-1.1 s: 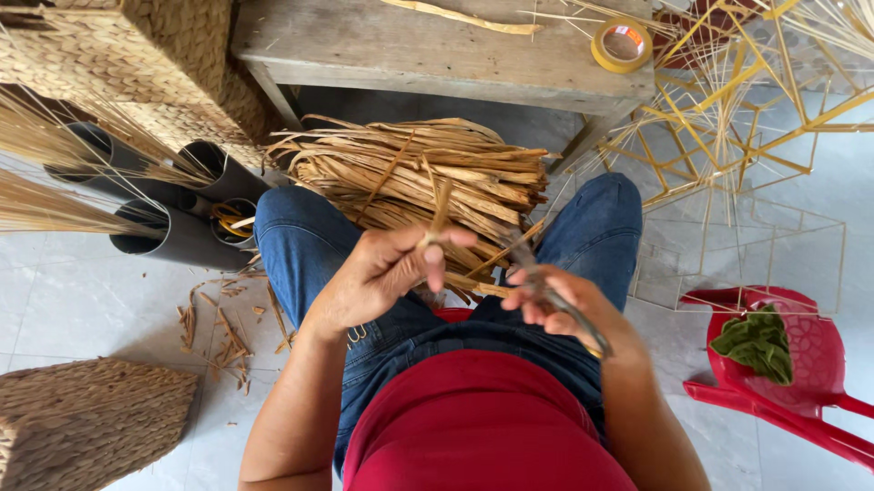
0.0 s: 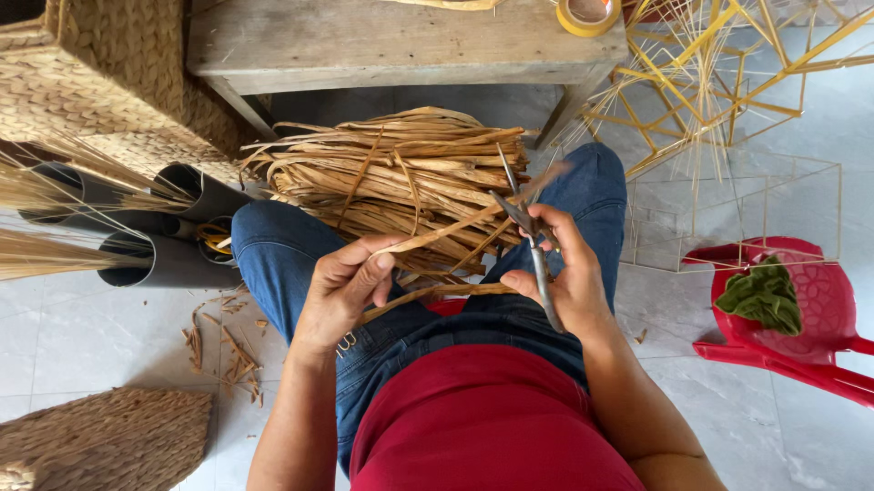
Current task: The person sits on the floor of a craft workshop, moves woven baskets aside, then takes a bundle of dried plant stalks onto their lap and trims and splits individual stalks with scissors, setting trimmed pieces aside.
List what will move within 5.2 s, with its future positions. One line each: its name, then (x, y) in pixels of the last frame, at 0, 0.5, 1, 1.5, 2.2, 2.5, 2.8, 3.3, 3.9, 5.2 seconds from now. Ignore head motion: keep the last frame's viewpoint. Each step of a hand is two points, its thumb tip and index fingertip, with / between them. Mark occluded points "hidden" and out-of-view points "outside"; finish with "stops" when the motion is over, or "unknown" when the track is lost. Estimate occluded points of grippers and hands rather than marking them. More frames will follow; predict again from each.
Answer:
metal scissors: (529, 232) (558, 241) (496, 285) (501, 284) (572, 9) (513, 109) (520, 175) (589, 162) (743, 186) (501, 243)
long thin dried stalk: (396, 300) (398, 309) (358, 320) (257, 242) (274, 128) (282, 80) (292, 16) stops
wide flat dried stalk: hidden hidden hidden hidden hidden hidden (423, 164) (436, 162) (508, 231) (461, 335)
left hand: (389, 260)/(406, 243) (381, 260)/(398, 243) (300, 223)/(328, 220) (111, 186)/(125, 181) (140, 35)/(137, 29) (352, 144)/(352, 139) (438, 172)/(439, 158) (515, 174)/(511, 156) (537, 253)/(539, 205) (465, 225)/(469, 214)
right hand: (497, 277)/(526, 210) (533, 288)/(540, 225) (517, 303)/(507, 274) (525, 300)/(516, 276) outside (502, 135)/(516, 106) (505, 200)/(514, 178) (546, 189)/(569, 157) (641, 204)/(700, 172) (471, 295)/(498, 229)

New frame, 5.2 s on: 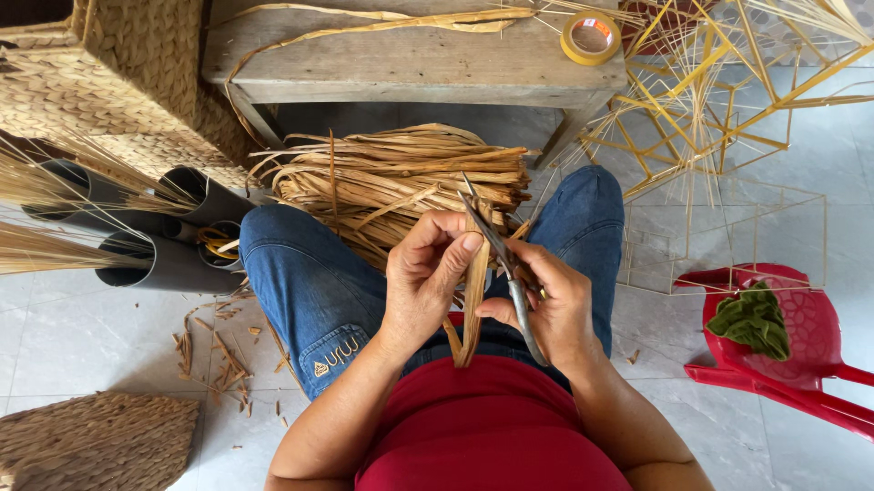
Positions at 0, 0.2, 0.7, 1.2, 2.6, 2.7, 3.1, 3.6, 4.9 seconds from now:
metal scissors: (505, 259) (516, 261) (567, 252) (828, 325) (569, 269) (566, 270) (574, 272) (575, 251) (622, 229)
wide flat dried stalk: (464, 348) (465, 353) (480, 340) (547, 308) (493, 350) (493, 350) (493, 351) (489, 351) hidden
left hand: (472, 241)/(477, 229) (486, 246)/(492, 236) (509, 253)/(514, 236) (470, 229)/(503, 235) (499, 265)/(506, 260) (502, 265)/(508, 258) (514, 269)/(516, 265) (401, 229)/(434, 235) unknown
right hand: (474, 309)/(502, 246) (486, 302)/(508, 248) (509, 285)/(535, 242) (768, 331)/(826, 294) (546, 312)/(549, 261) (545, 316)/(552, 256) (550, 304)/(560, 257) (541, 291)/(547, 256) (592, 233)/(598, 221)

